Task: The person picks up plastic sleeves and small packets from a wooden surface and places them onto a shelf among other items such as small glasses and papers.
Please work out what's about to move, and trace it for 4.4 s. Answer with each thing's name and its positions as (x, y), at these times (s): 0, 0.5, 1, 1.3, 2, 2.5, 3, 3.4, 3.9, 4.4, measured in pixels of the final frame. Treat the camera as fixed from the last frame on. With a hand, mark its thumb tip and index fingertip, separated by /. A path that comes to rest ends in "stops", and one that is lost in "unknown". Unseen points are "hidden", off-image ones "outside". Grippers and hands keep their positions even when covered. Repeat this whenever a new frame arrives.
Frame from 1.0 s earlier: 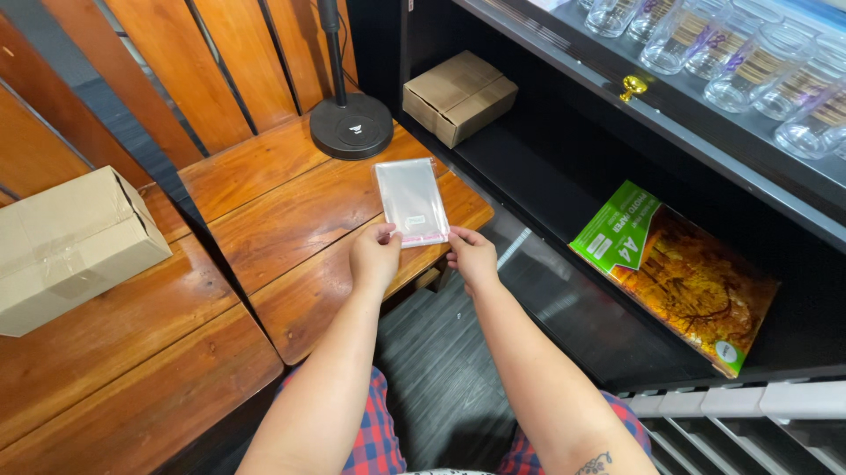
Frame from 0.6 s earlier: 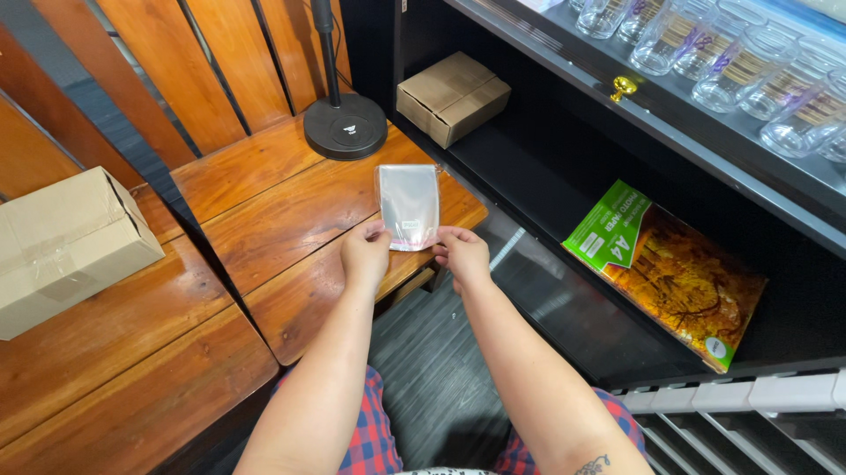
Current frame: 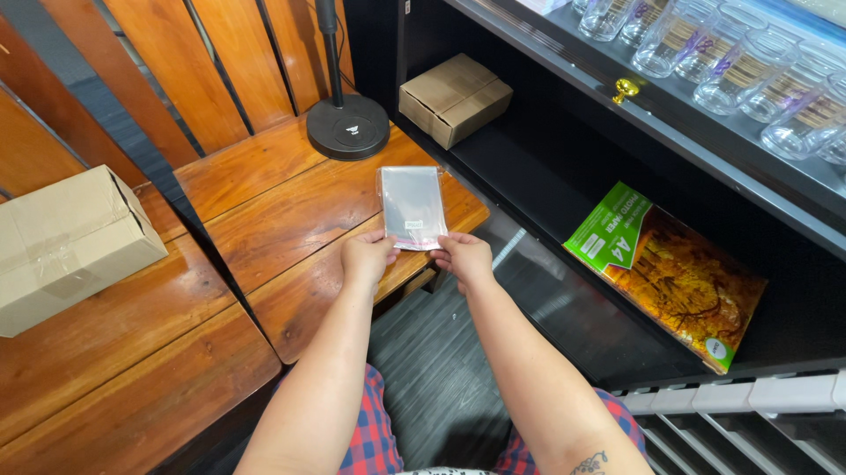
pack of clear plastic sleeves: (412, 207) (413, 208) (414, 208) (417, 208) (484, 142) outside outside outside outside outside
left hand: (395, 237)/(386, 232) (394, 238)/(386, 234) (394, 238)/(385, 231) (395, 241)/(389, 229) (451, 209)/(437, 185) (785, 165)/(756, 126) outside outside outside outside
right hand: (439, 236)/(443, 236) (439, 240)/(441, 234) (442, 238)/(443, 237) (443, 239)/(446, 234) (523, 207)/(528, 194) outside outside outside outside outside

